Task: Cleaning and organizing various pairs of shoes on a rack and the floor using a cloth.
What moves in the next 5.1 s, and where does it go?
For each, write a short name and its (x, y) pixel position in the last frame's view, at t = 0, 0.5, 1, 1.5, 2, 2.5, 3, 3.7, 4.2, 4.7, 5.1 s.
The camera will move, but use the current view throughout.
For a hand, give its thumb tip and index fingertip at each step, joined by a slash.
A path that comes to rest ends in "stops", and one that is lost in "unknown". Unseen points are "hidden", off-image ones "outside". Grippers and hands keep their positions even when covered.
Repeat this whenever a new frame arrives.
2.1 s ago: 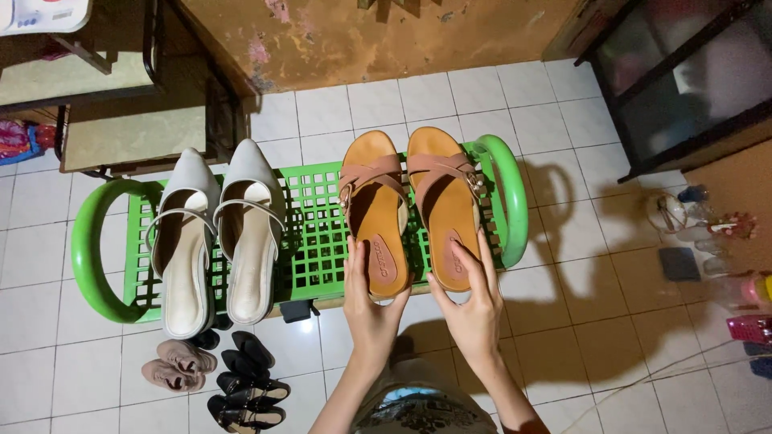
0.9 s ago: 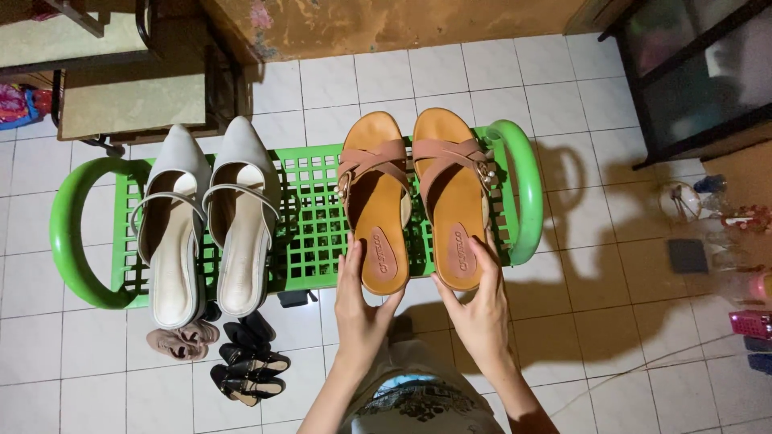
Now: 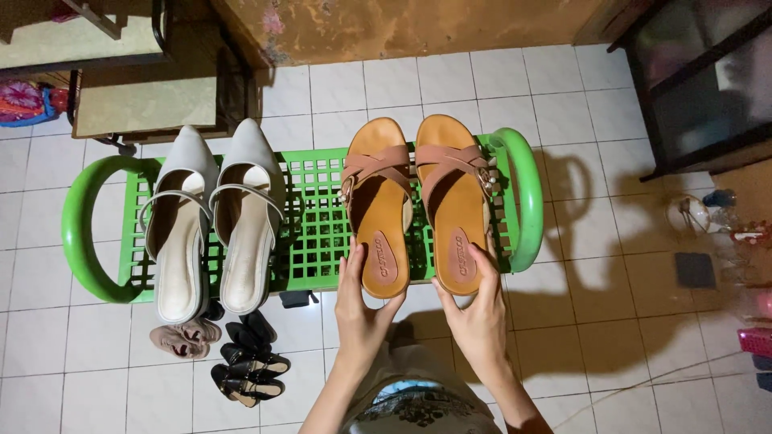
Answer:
white pointed mule: (181, 223) (181, 223) (181, 223) (181, 223) (181, 223) (181, 223) (185, 225) (192, 221) (195, 219) (201, 219) (203, 219)
white pointed mule: (247, 216) (247, 216) (247, 216) (247, 216) (247, 216) (247, 216) (243, 220) (262, 216) stops
left hand: (401, 287)/(360, 246) (403, 290)/(361, 248) (405, 292)/(352, 254) (364, 308)/(335, 294) (256, 314)/(206, 305) (237, 303)/(191, 278) (238, 298)/(189, 268) (243, 295)/(197, 267) stops
right hand: (436, 283)/(475, 246) (438, 284)/(476, 249) (433, 295)/(480, 250) (433, 308)/(452, 288) (311, 317)/(321, 284) (245, 306)/(264, 262) (247, 292)/(265, 246) (274, 289)/(290, 254) stops

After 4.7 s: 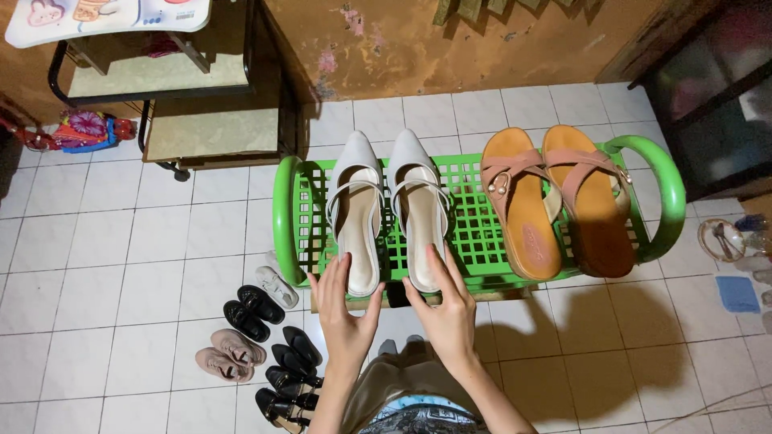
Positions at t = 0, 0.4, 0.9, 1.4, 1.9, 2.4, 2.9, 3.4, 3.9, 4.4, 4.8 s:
left hand: (380, 286)/(347, 256) (382, 287)/(347, 256) (381, 288)/(347, 257) (381, 291)/(346, 259) (383, 291)/(349, 260) (394, 292)/(358, 262) (504, 306)/(484, 271) (536, 281)/(517, 247) (530, 280)/(525, 243) (527, 281)/(522, 245) (522, 283)/(520, 246)
right hand: (409, 283)/(432, 246) (406, 283)/(430, 248) (406, 284)/(430, 248) (405, 286)/(430, 250) (405, 288)/(430, 250) (424, 299)/(450, 263) (542, 275)/(577, 255) (554, 269)/(589, 240) (560, 264)/(587, 236) stops

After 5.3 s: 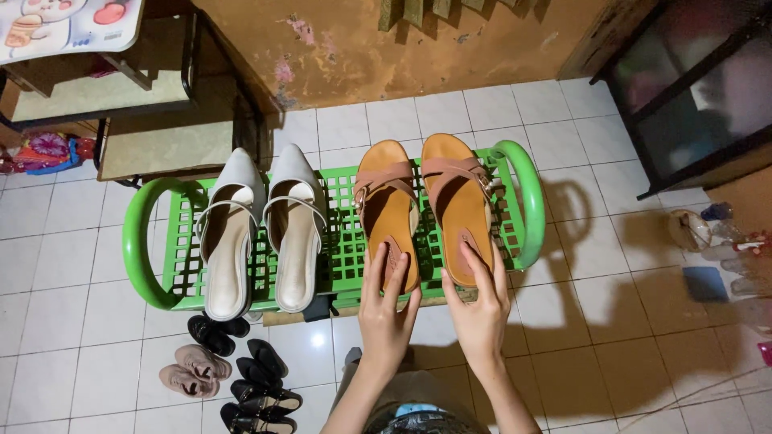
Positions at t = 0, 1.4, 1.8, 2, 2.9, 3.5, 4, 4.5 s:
left hand: (415, 290)/(405, 255) (396, 314)/(383, 291) (339, 351)/(321, 335) (287, 382)/(264, 372) outside outside outside outside
right hand: (445, 272)/(464, 245) (447, 300)/(460, 284) (386, 333)/(387, 325) (336, 359)/(334, 351) outside outside outside/(205, 433) outside

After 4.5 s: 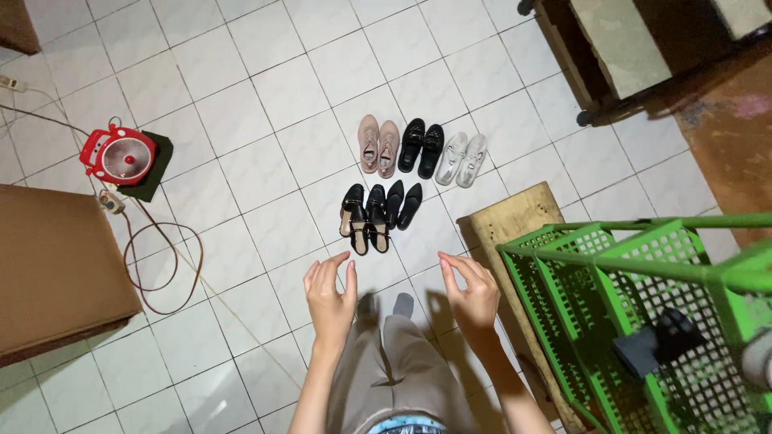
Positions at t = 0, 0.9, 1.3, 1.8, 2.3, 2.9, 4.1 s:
left hand: (351, 265)/(347, 257) (356, 239)/(352, 233) (352, 242)/(347, 233) (349, 254)/(345, 246) (351, 252)/(339, 241) (351, 244)/(342, 242) (350, 249)/(351, 250)
right hand: (443, 263)/(442, 255) (410, 235)/(409, 229) (407, 243)/(408, 234) (396, 254)/(397, 246) (397, 250)/(400, 242) (393, 240)/(400, 232) (392, 246)/(395, 241)

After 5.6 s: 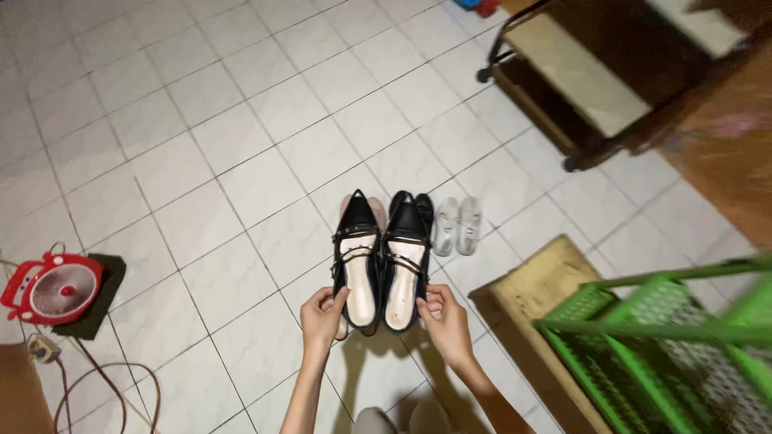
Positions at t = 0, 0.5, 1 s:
left hand: (345, 289)/(345, 293) (369, 350)/(368, 355) (440, 361)/(434, 362)
right hand: (419, 301)/(424, 292) (479, 406)/(488, 390) outside/(569, 430)

